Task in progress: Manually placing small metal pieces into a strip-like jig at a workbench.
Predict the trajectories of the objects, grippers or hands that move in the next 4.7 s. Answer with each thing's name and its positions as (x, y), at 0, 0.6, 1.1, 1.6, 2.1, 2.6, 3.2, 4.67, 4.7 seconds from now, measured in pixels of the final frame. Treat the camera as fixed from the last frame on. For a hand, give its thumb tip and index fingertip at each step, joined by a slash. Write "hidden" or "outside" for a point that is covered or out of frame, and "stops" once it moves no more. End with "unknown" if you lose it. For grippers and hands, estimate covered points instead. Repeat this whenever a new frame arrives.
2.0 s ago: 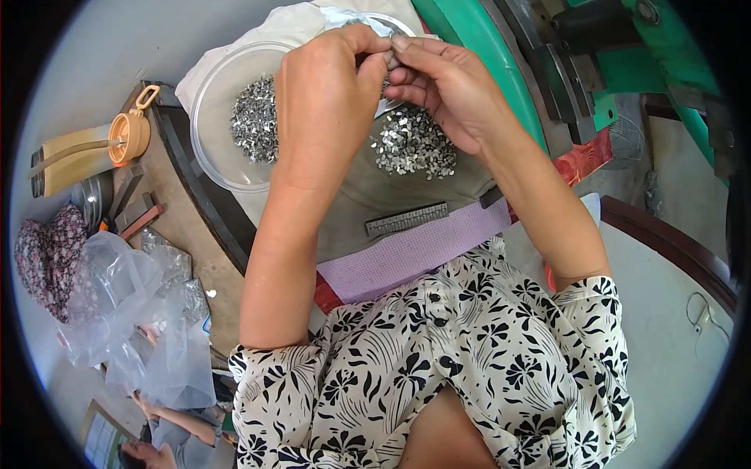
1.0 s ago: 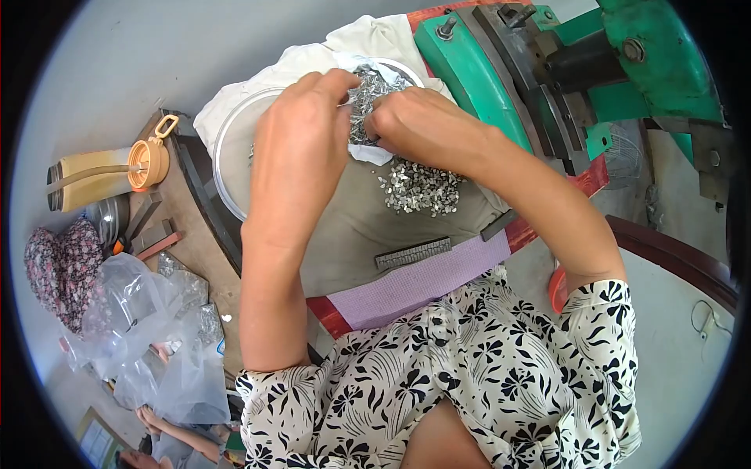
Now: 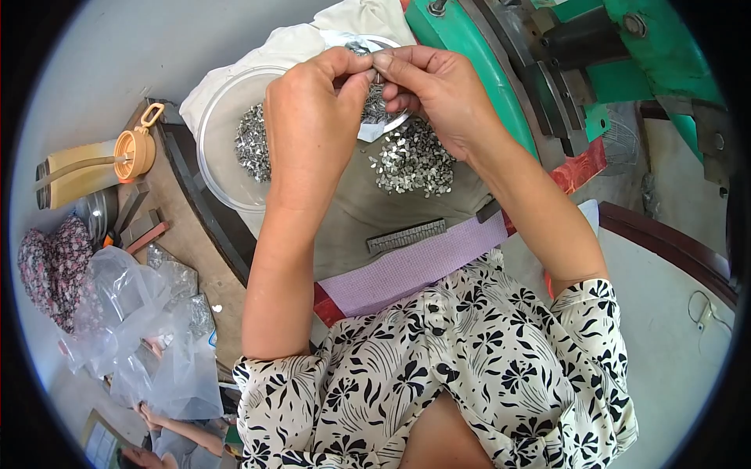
small bunch of thin metal pins: (373, 64) (378, 60) (371, 81) (379, 99) hidden hidden (365, 242) stops
left hand: (363, 75)/(361, 65) (368, 67)/(372, 67) (359, 101)/(354, 89) (364, 236)/(359, 222) (379, 266)/(373, 248) (372, 263)/(361, 243) stops
right hand: (373, 60)/(364, 69) (383, 60)/(370, 67) (370, 76)/(373, 82) (384, 99)/(388, 91) (396, 220)/(392, 212) (389, 227)/(387, 218) (374, 240)/(376, 229) stops

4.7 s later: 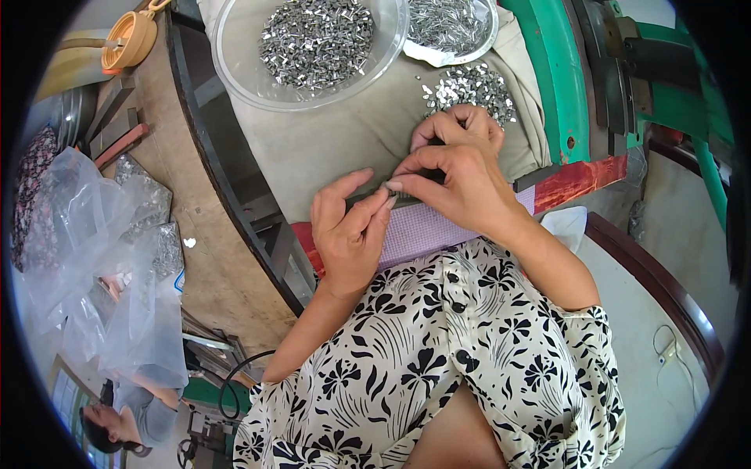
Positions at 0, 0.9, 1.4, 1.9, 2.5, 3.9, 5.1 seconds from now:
small bunch of thin metal pins: (390, 189) (400, 183) (405, 179) (406, 179) (411, 178) (401, 183) (408, 179)
right hand: (401, 186)/(408, 172) (418, 185)/(420, 171) (430, 181)/(431, 167) (429, 183)/(431, 169) (441, 182)/(443, 170) (414, 183)/(414, 171) (433, 176)/(434, 169)

